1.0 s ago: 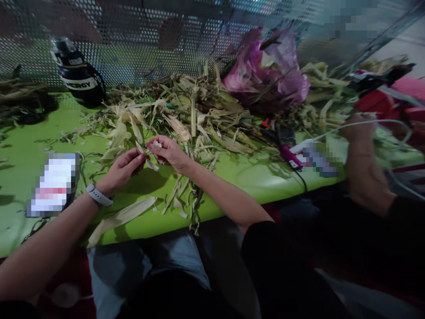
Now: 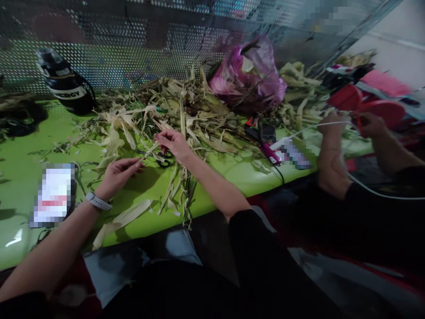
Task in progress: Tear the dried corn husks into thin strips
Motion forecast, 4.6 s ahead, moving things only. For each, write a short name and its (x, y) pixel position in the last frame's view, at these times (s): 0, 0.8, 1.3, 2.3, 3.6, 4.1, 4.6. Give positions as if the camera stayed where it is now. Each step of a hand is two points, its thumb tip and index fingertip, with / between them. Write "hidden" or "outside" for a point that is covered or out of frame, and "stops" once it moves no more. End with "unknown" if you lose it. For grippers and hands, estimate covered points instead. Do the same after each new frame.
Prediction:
narrow pale corn husk piece: (149, 153) (148, 168) (137, 176) (143, 179) stops
broad pale corn husk: (112, 140) (112, 140) (112, 140) (112, 140) (111, 136) (117, 122) (130, 120)
left hand: (142, 166)/(143, 161) (146, 171)/(146, 168) (142, 174)/(138, 169) (130, 163)/(128, 169) (116, 139)/(107, 148) (120, 128)/(118, 131) (133, 139)/(136, 131)
right hand: (155, 137)/(158, 141) (150, 146)/(153, 150) (159, 133)/(161, 137) (178, 123)/(185, 122) (182, 107)/(186, 112) (142, 122)/(145, 122) unknown

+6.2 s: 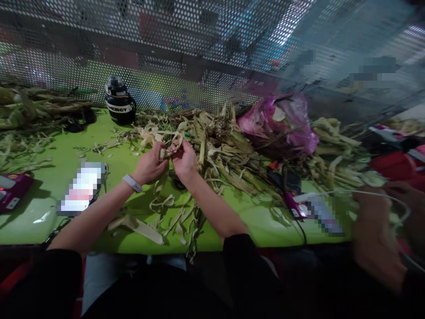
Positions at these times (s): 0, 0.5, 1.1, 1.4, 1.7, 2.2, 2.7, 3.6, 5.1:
broad pale corn husk: (170, 148) (168, 163) (178, 142) (169, 154) (167, 155) (180, 157) (167, 150) (171, 160) (167, 164)
left hand: (166, 161)/(166, 149) (166, 173)/(174, 164) (146, 145)/(141, 126) (167, 156)/(165, 152) (167, 158)/(160, 156) (175, 170)/(169, 167) (171, 156)/(162, 158) (170, 160)/(164, 160) (170, 168)/(167, 167)
right hand: (181, 139)/(181, 141) (167, 152)/(170, 152) (185, 135)/(188, 139) (170, 149)/(174, 148) (170, 152)/(176, 152) (188, 140)/(194, 145) (195, 140)/(195, 146) (169, 160)/(175, 159) (169, 168)/(173, 167)

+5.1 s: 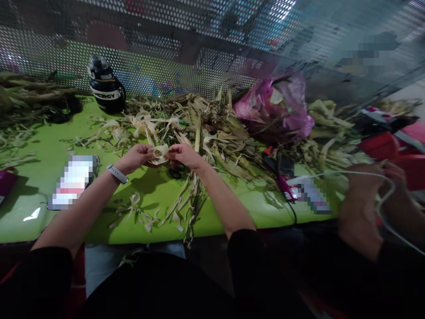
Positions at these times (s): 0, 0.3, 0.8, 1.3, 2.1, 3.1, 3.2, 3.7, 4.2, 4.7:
broad pale corn husk: (159, 154) (161, 155) (163, 157) (163, 159) (104, 115) hidden hidden hidden hidden hidden
small thin corn husk strip: hidden hidden hidden hidden (184, 144) (166, 148) (164, 146) (167, 147) (164, 139) (150, 146)
left hand: (163, 158)/(160, 157) (163, 158)/(161, 158) (163, 161)/(163, 160) (162, 162)/(162, 162) (110, 117)/(114, 118) (167, 148)/(165, 153) (169, 151)/(166, 158) (160, 161)/(164, 153) (154, 145)/(159, 148) (151, 143)/(151, 148)
right hand: (162, 157)/(166, 157) (162, 159)/(166, 158) (162, 161)/(167, 158) (164, 163)/(167, 160) (182, 143)/(188, 145) (161, 144)/(166, 151) (165, 139)/(169, 147) (174, 133)/(172, 140) (182, 132)/(181, 136) (179, 173)/(179, 167)

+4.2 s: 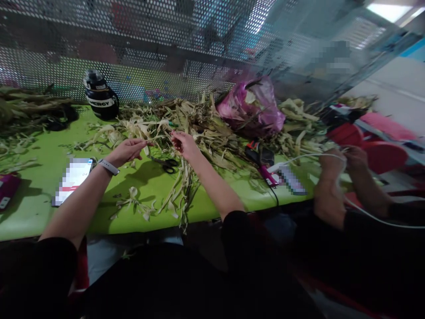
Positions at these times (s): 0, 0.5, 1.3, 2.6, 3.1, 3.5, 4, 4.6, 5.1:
black-handled scissors: (166, 164) (165, 164) (179, 158) (171, 147) (173, 145) (174, 146) (175, 145) (172, 150) (171, 147)
small thin corn husk strip: (157, 138) (145, 145) (145, 146) (150, 144) (151, 144) (151, 145) (152, 146) (148, 148) (148, 148)
right hand: (171, 131)/(172, 135) (172, 169)/(172, 164) (188, 163)/(188, 160) (173, 155)/(179, 154) (174, 154)/(181, 154) (175, 154)/(181, 154) (175, 153)/(182, 154) (171, 157)/(176, 155) (171, 155)/(177, 155)

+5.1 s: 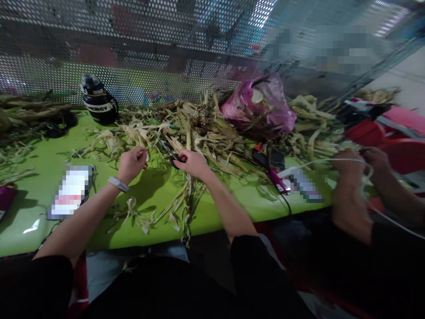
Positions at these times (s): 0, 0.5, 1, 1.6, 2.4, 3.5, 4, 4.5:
small thin corn husk strip: (147, 154) (148, 153) (152, 151) (143, 144) (137, 150) (153, 147) stops
left hand: (148, 153)/(148, 154) (148, 154)/(149, 154) (153, 153)/(152, 157) (144, 146)/(143, 146) (127, 138)/(131, 146) (153, 150)/(147, 159) (156, 153)/(149, 162) (156, 153)/(149, 162)
right hand: (172, 162)/(178, 162) (173, 160)/(179, 162) (178, 157)/(182, 159) (176, 158)/(181, 159) (169, 157)/(174, 160) (172, 167)/(179, 161) (168, 172)/(176, 166) (167, 172)/(177, 166)

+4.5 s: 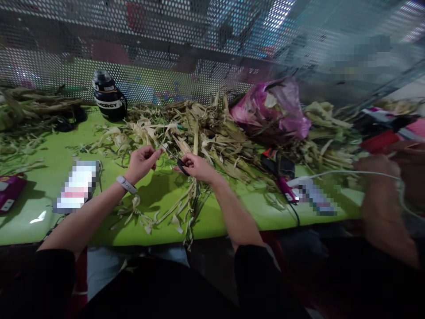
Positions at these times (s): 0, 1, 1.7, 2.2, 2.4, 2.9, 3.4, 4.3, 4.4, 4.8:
black-handled scissors: (177, 160) (178, 161) (185, 152) (189, 154) (189, 155) stops
small thin corn husk strip: (163, 147) (163, 147) (162, 148) (162, 148) (156, 147) (162, 154) (159, 154) (168, 153) stops
left hand: (163, 152)/(156, 160) (163, 152)/(156, 160) (161, 151)/(160, 153) (164, 149)/(161, 154) (161, 147)/(158, 145) (166, 154)/(161, 144) (163, 150)/(163, 154) (170, 160)/(165, 161) (169, 160)/(165, 159) (171, 161)/(166, 156)
right hand: (174, 172)/(183, 167) (174, 171)/(185, 167) (186, 159)/(191, 158) (191, 160)/(197, 159) (194, 155)/(197, 154) (164, 175)/(160, 174) (160, 183)/(158, 173) (169, 167)/(166, 167) (170, 165)/(168, 165) (172, 161)/(173, 163)

